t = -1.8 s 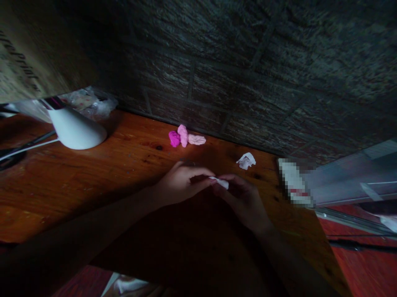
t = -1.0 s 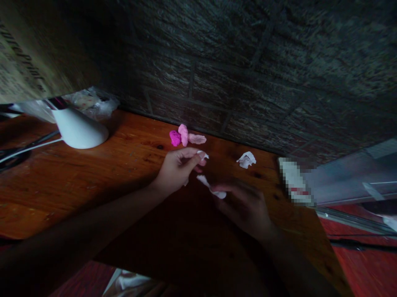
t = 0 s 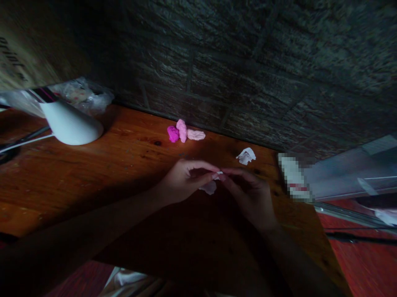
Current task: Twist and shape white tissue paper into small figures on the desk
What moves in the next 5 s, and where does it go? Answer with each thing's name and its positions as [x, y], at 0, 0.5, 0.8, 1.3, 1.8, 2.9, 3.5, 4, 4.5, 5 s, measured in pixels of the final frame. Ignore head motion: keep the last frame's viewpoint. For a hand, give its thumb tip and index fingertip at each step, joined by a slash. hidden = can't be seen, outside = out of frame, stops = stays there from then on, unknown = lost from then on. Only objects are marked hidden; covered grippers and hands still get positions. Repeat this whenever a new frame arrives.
left hand: [220, 177]/[221, 174] [218, 175]/[217, 172] [217, 174]/[219, 173] [217, 177]/[218, 178] [213, 161]/[209, 160] [220, 177]/[221, 173] [223, 178]/[221, 177] [224, 180]/[221, 175] stops
right hand: [223, 179]/[221, 171] [219, 182]/[217, 175] [221, 179]/[220, 174] [220, 180]/[218, 176] [225, 183]/[223, 180] [222, 181]/[218, 175] stops

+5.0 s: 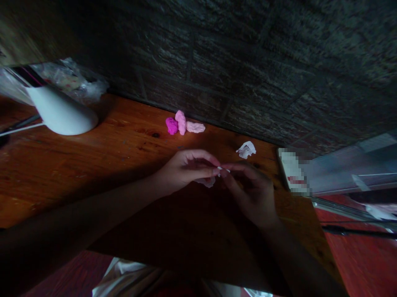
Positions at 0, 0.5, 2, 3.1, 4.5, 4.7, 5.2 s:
left hand: [223, 175]/[219, 170] [222, 172]/[221, 169] [218, 161]/[212, 170] [218, 159]/[216, 156] [226, 169]/[230, 164] [223, 172]/[228, 159] [223, 172]/[227, 160]
right hand: [222, 176]/[218, 170] [224, 175]/[222, 170] [215, 177]/[209, 172] [213, 181]/[203, 177] [219, 175]/[217, 167] [223, 175]/[217, 164] [222, 177]/[216, 167]

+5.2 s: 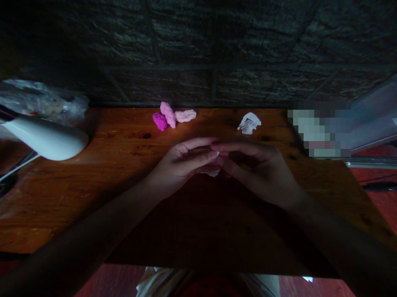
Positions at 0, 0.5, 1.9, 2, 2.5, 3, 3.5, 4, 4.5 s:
left hand: [219, 156]/[222, 141] [218, 156]/[213, 145] [207, 141]/[203, 140] [208, 143]/[205, 141] [219, 160]/[222, 157] [217, 159]/[220, 159] [219, 160]/[218, 159] [217, 163]/[219, 163] [217, 162]/[219, 162]
right hand: [220, 163]/[209, 153] [218, 163]/[210, 153] [224, 172]/[222, 173] [225, 171]/[222, 173] [221, 158]/[216, 150] [216, 164]/[219, 161] [218, 161]/[216, 155] [216, 171]/[219, 162] [220, 164]/[219, 159]

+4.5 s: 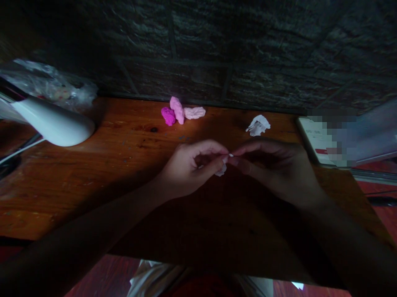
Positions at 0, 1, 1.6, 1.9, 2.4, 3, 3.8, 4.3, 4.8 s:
tiny twisted white tissue bit: [231, 155] [226, 149] [225, 145] [227, 148] [229, 151] [229, 153] [228, 153] hidden hidden
small white tissue scrap: hidden hidden hidden hidden hidden hidden hidden [187, 162] [207, 159]
left hand: [227, 160]/[229, 161] [232, 156]/[230, 155] [230, 150]/[228, 151] [233, 154]/[230, 157] [232, 155]/[231, 162] [232, 157]/[231, 166] [228, 158]/[230, 167] [217, 137]/[215, 143] [220, 169]/[221, 168]
right hand: [230, 163]/[230, 158] [232, 158]/[227, 155] [233, 155]/[231, 148] [232, 160]/[227, 151] [231, 161]/[227, 152] [231, 160]/[227, 153] [233, 163]/[227, 153] [223, 166]/[219, 160] [223, 169]/[219, 170]

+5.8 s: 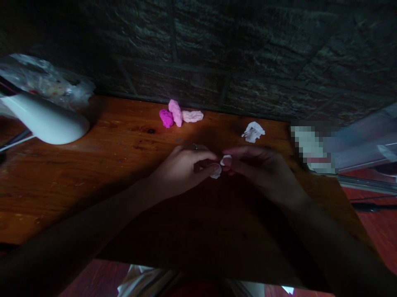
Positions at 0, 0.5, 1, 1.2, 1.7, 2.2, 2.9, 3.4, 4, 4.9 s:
left hand: [217, 167]/[221, 167] [227, 163]/[225, 163] [227, 165]/[222, 172] [227, 165]/[228, 167] [225, 162]/[224, 169] [224, 161]/[225, 168] [225, 161]/[225, 157] [225, 158]/[224, 158] [228, 161]/[223, 157] [224, 160]/[221, 154]
right hand: [224, 162]/[222, 155] [226, 156]/[221, 155] [223, 159]/[220, 159] [225, 158]/[221, 150] [226, 159]/[222, 159] [224, 161]/[223, 151] [226, 161]/[225, 147] [225, 165]/[221, 156] [228, 157]/[224, 151] [228, 158]/[225, 147]

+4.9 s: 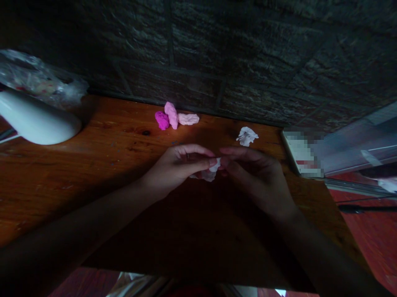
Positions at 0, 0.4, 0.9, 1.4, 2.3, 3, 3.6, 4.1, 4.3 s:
small white tissue scrap: [215, 165] [217, 168] [218, 168] [219, 167] [218, 162] [221, 158] stops
left hand: [218, 163]/[216, 157] [220, 162]/[217, 165] [219, 165]/[218, 160] [223, 161]/[222, 166] [221, 165]/[218, 158] [219, 162]/[217, 156] [226, 167]/[218, 159] stops
right hand: [222, 162]/[220, 151] [220, 165]/[220, 153] [221, 164]/[224, 147] [222, 165]/[223, 147] [222, 164]/[222, 148] [222, 163]/[224, 152] [222, 163]/[227, 151] stops

